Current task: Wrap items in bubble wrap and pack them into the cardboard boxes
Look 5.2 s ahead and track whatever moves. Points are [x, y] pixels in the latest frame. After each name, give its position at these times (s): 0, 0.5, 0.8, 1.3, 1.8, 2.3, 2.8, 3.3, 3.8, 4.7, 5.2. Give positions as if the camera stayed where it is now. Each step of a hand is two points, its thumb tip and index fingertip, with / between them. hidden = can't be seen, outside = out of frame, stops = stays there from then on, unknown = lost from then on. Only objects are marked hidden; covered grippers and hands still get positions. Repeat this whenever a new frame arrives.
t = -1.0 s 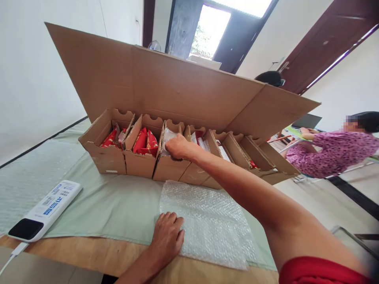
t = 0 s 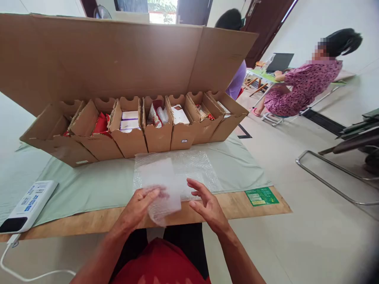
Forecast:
bubble wrap sheet: [161, 188] [179, 178] [179, 163] [178, 163] [178, 163] hidden hidden hidden hidden hidden hidden
bubble wrap sheet: [162, 115] [162, 115] [162, 115] [162, 115] [161, 99] [168, 176] [191, 183] [199, 163] [178, 165] stops
left hand: [162, 190]/[166, 195] [155, 183]/[156, 183] [157, 158]/[159, 152] [164, 176]/[165, 178] [163, 173]/[166, 171] [153, 174]/[152, 163] [171, 195]/[163, 161] [157, 165]/[163, 165] [165, 188]/[168, 179] [177, 188]/[177, 172] [177, 187]/[176, 171]
right hand: [188, 200]/[186, 180] [206, 166]/[208, 159] [199, 164]/[201, 156] [176, 109]/[174, 111] [169, 99]/[169, 101] [186, 177]/[185, 179] [219, 178]/[223, 173] [240, 166]/[243, 167] [215, 177]/[205, 175] [185, 130]/[183, 127] [176, 131]/[179, 128]

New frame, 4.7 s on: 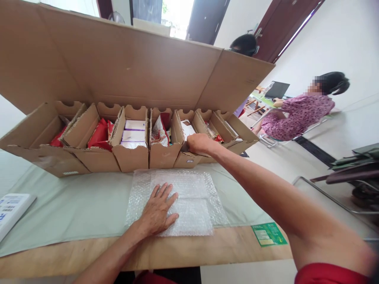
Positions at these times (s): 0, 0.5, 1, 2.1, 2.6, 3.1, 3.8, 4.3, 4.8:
bubble wrap sheet: [185, 147] [184, 146] hidden [174, 254] [179, 264] [187, 214] [177, 196] stops
bubble wrap sheet: hidden hidden hidden hidden hidden hidden [215, 134] [210, 156] [202, 194]
left hand: [177, 216]/[177, 195] [176, 214]/[177, 194] [176, 215]/[177, 195] [181, 251]/[181, 234] [157, 265]/[173, 239] [152, 205]/[147, 205] [176, 210]/[180, 195] [178, 215]/[181, 197] [183, 207]/[183, 194]
right hand: [192, 149]/[188, 145] [182, 149]/[185, 145] unknown

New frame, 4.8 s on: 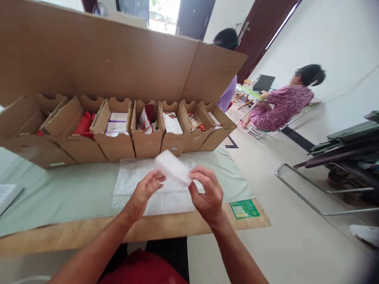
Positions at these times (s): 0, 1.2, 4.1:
bubble wrap sheet: [174, 168] [152, 216] [160, 178]
left hand: [160, 183]/[164, 175] [149, 213]/[154, 206] [163, 199]/[168, 184]
right hand: [192, 178]/[188, 176] [172, 220]/[174, 192] unknown

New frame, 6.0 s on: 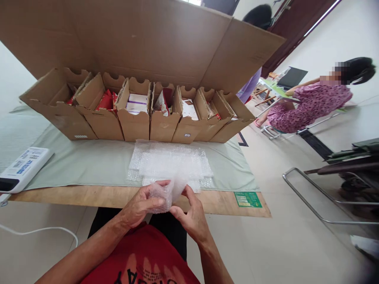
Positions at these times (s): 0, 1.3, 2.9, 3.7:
stack of bubble wrap sheets: [171, 166] [171, 166] [168, 180] [169, 183]
bubble wrap sheet: [166, 192] [182, 166] [168, 166] [170, 168]
left hand: [164, 199]/[168, 185] [142, 160]/[138, 160] unknown
right hand: [174, 203]/[177, 185] [230, 168]/[229, 170] [199, 170]/[205, 162] [200, 172]/[202, 172]

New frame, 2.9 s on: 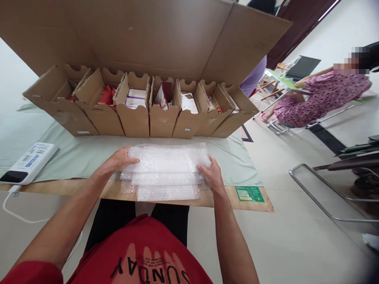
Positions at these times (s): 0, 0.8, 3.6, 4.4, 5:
cardboard file box with white meal package: [238, 110] [238, 110] [238, 110] [241, 110] [272, 152]
right hand: [199, 163]/[205, 155] [199, 165]/[202, 166] [172, 162]/[168, 159] [249, 119]/[246, 113] [229, 149]/[222, 154]

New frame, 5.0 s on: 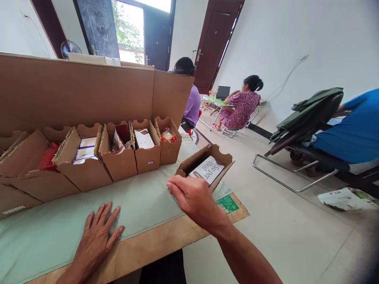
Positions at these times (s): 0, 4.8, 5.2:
bubble wrap sheet: hidden outside [65, 251]
cardboard file box with white meal package: [204, 172] [186, 161] [186, 161]
left hand: [118, 226]/[117, 209] outside [2, 269]/[15, 274]
right hand: [174, 180]/[173, 185] [91, 255]/[85, 227] [115, 219]/[110, 222]

